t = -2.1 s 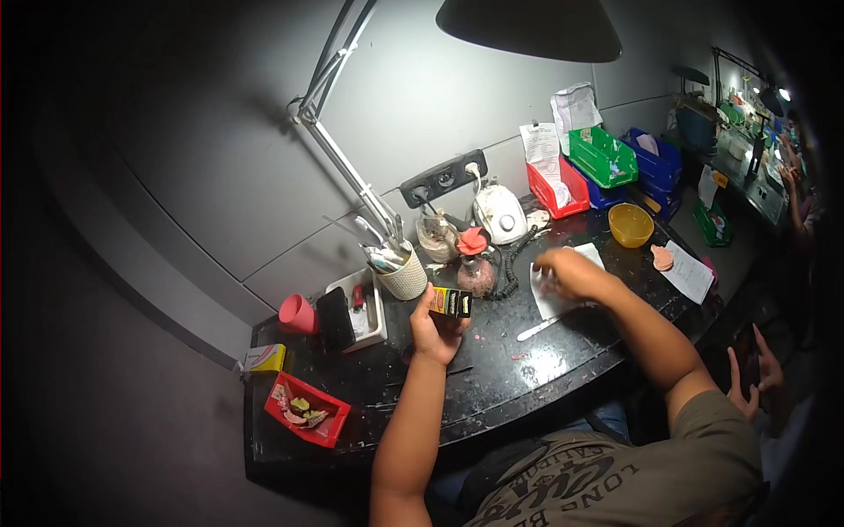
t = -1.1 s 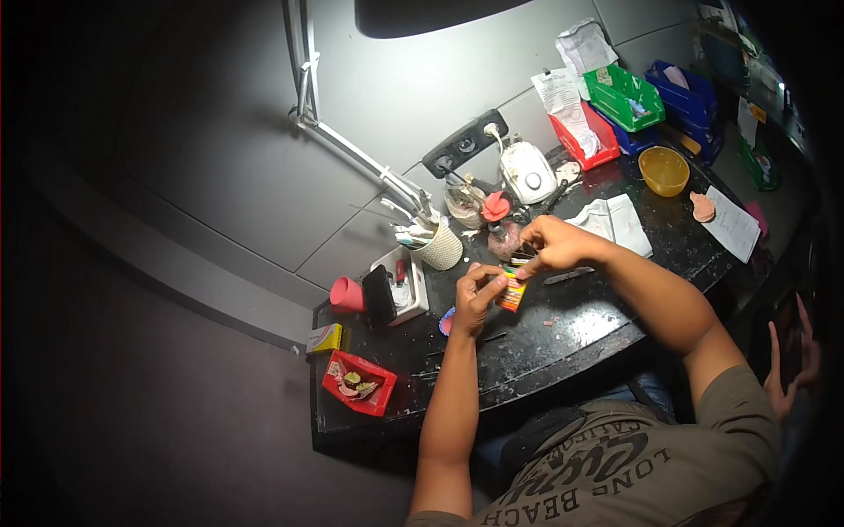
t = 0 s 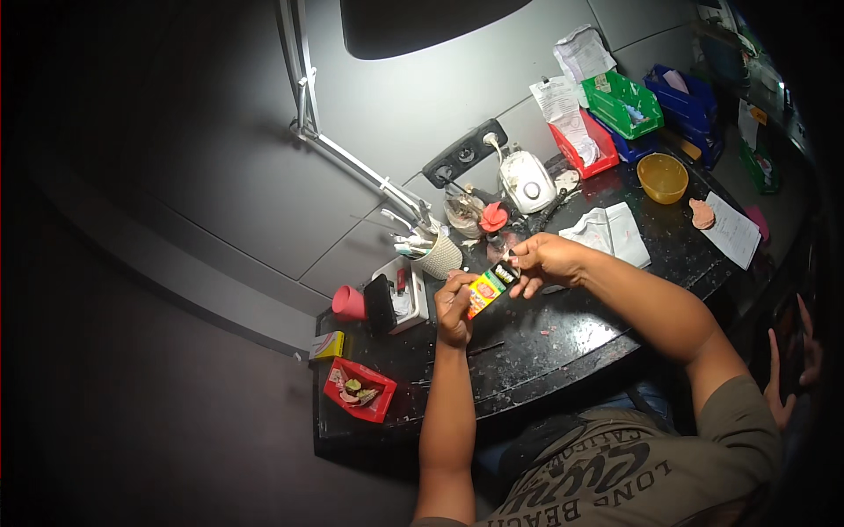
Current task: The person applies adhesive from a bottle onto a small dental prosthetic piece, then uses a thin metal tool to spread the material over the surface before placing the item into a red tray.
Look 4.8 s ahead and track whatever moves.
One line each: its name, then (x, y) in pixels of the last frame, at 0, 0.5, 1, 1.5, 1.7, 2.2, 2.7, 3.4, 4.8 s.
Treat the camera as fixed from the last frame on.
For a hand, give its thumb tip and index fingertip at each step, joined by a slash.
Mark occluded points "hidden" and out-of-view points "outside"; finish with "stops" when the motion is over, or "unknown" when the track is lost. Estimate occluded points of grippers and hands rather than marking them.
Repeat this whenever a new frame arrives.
yellow and black glue box: (489, 286) (484, 271) (484, 287) (470, 275) (483, 287) (454, 275) (469, 279) stops
small white glue bottle: hidden hidden hidden (504, 257) (511, 265) (507, 252) (510, 272) (483, 279) (498, 282)
green bottle cap: hidden hidden hidden hidden (530, 252) (535, 232) (524, 244) (472, 252) (496, 255)
left hand: (472, 282)/(481, 275) (463, 277)/(474, 274) (461, 283)/(465, 289) (454, 279)/(457, 280) (465, 283)/(459, 279) (465, 274)/(454, 274) (472, 276)/(454, 275) (486, 276)/(488, 279) (502, 281)/(503, 284)
right hand: (508, 254)/(502, 266) (511, 254)/(503, 257) (507, 261)/(501, 277) (507, 256)/(508, 261) (513, 262)/(514, 260) (515, 244)/(523, 241) (513, 259)/(522, 253) (516, 247)/(511, 246) (516, 252)/(511, 243)

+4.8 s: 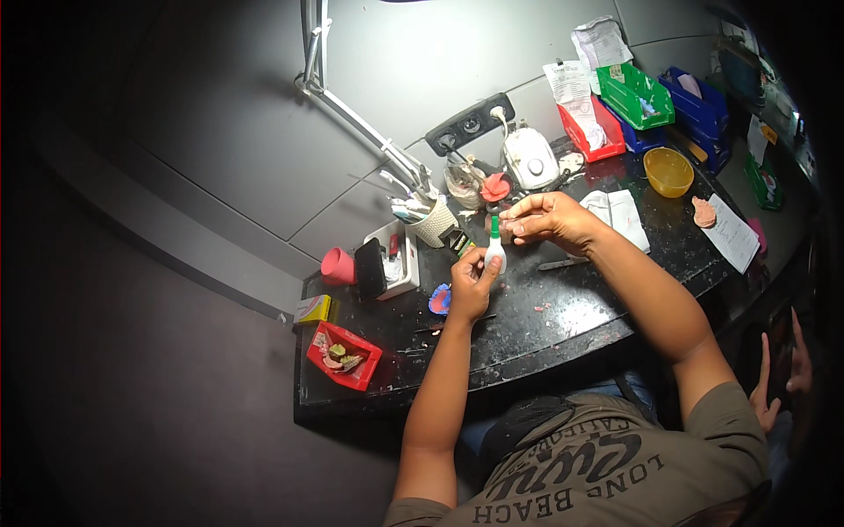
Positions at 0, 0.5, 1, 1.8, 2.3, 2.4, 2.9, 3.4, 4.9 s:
small white glue bottle: (494, 254) (494, 258) (501, 257) (509, 262) (511, 267) (510, 268) (500, 258) (500, 255) (540, 206)
left hand: (498, 253)/(499, 257) (498, 259)/(498, 262) (506, 256)/(505, 258) (517, 263)/(510, 263) (510, 261)/(513, 270) (506, 260)/(511, 275) (494, 253)/(505, 258) (494, 251)/(507, 249) (544, 285)/(538, 278)
right hand: (516, 224)/(511, 215) (517, 236)/(506, 222) (529, 246)/(509, 231) (510, 231)/(523, 235) (514, 238)/(533, 241) (511, 239)/(528, 239) (556, 221)/(561, 211) (520, 257)/(517, 232) (535, 207)/(535, 190)

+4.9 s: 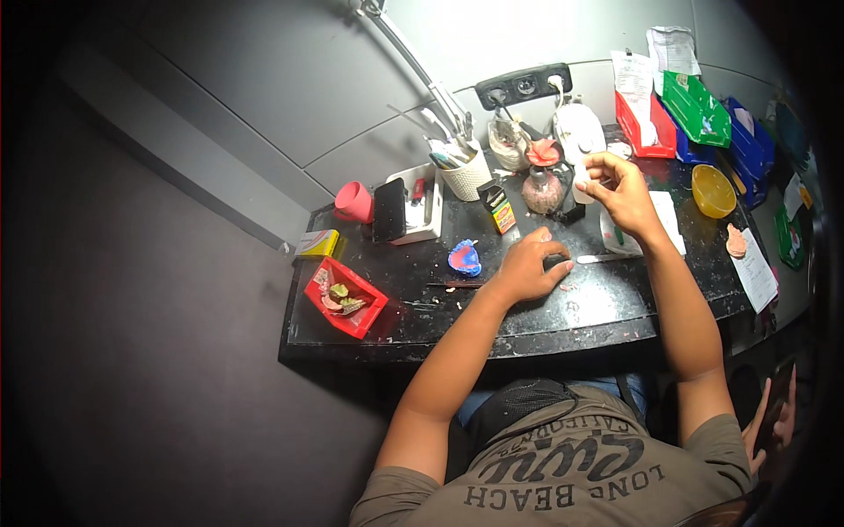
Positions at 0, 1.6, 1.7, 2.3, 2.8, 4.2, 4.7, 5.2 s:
small white glue bottle: (584, 183) (572, 220) (574, 219) (574, 217) (563, 214) (520, 217) (519, 221) (529, 225)
left hand: (570, 264)/(565, 255) (553, 255)/(541, 242) (553, 255)/(541, 242) (552, 243)/(538, 240) (557, 241)/(544, 231) (535, 221)/(528, 209) (532, 222)/(529, 210) (539, 227)/(533, 214)
right hand: (580, 183)/(583, 166) (580, 224)/(571, 210) (580, 224)/(570, 210) (579, 222)/(572, 208) (564, 225)/(554, 201) (561, 231)/(544, 188) (574, 203)/(550, 181) (582, 186)/(557, 180)

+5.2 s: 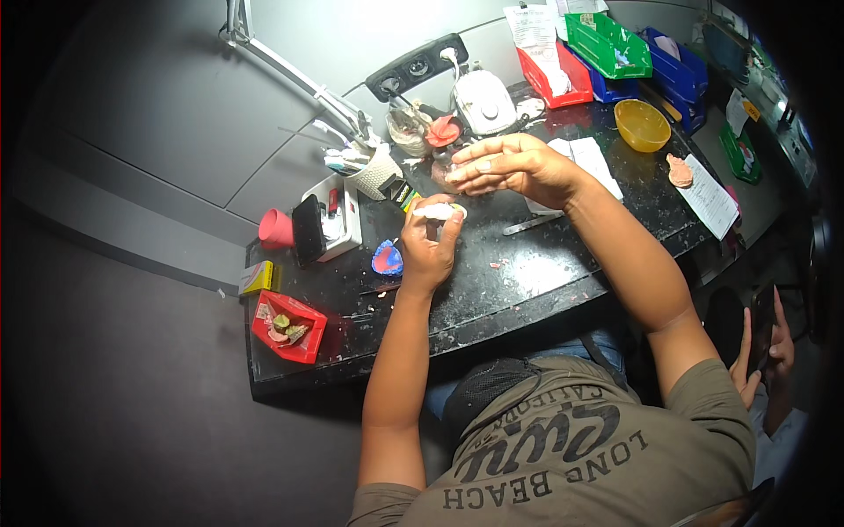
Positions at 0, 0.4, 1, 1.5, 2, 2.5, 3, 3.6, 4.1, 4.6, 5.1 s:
small white glue bottle: (440, 212) (445, 214) (466, 225) (464, 224) (464, 223) (464, 223) (464, 223) (464, 221) (455, 218) (449, 213) (448, 212)
left hand: (455, 210)/(447, 198) (461, 213)/(452, 204) (481, 233)/(466, 229) (481, 230)/(462, 210) (473, 223)/(455, 200) (472, 221)/(452, 197) (468, 221)/(454, 198) (472, 236)/(459, 222) (463, 230)/(462, 212) (459, 224)/(456, 203) (459, 223)/(455, 201)
right hand: (484, 158)/(459, 158) (486, 159)/(460, 160) (486, 165)/(464, 159) (485, 164)/(467, 159) (484, 167)/(469, 159) (483, 163)/(468, 161) (480, 161)/(471, 165) (480, 160)/(475, 166) (484, 162)/(475, 161) (481, 182)/(467, 166) (480, 181)/(466, 169)

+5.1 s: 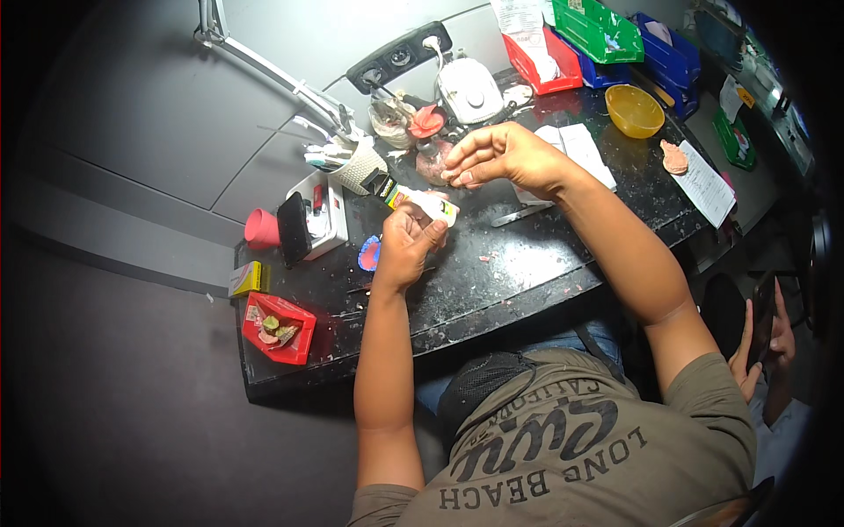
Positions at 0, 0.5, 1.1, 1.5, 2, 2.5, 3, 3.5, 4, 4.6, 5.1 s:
small white glue bottle: (434, 206) (427, 198) (418, 194) (418, 195) (427, 199) (427, 197) (430, 197) (439, 199) stops
left hand: (446, 216)/(441, 194) (427, 207)/(439, 186) (409, 202)/(433, 185) (409, 202)/(432, 185) (425, 206)/(438, 186) (429, 205)/(439, 187) (432, 206)/(439, 186) (441, 208)/(447, 190) (449, 209)/(455, 193) stops

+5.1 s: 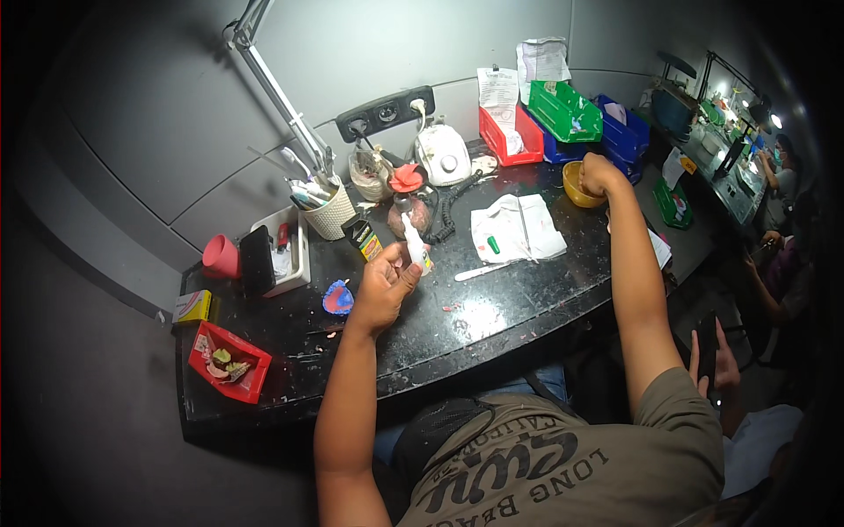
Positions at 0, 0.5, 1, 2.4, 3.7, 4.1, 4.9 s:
right hand: (587, 177)/(588, 179) (583, 172)/(586, 175) (575, 170)/(585, 167) (580, 171)/(585, 171) (579, 170)/(586, 172) (585, 172)/(585, 176) (576, 158)/(580, 171)

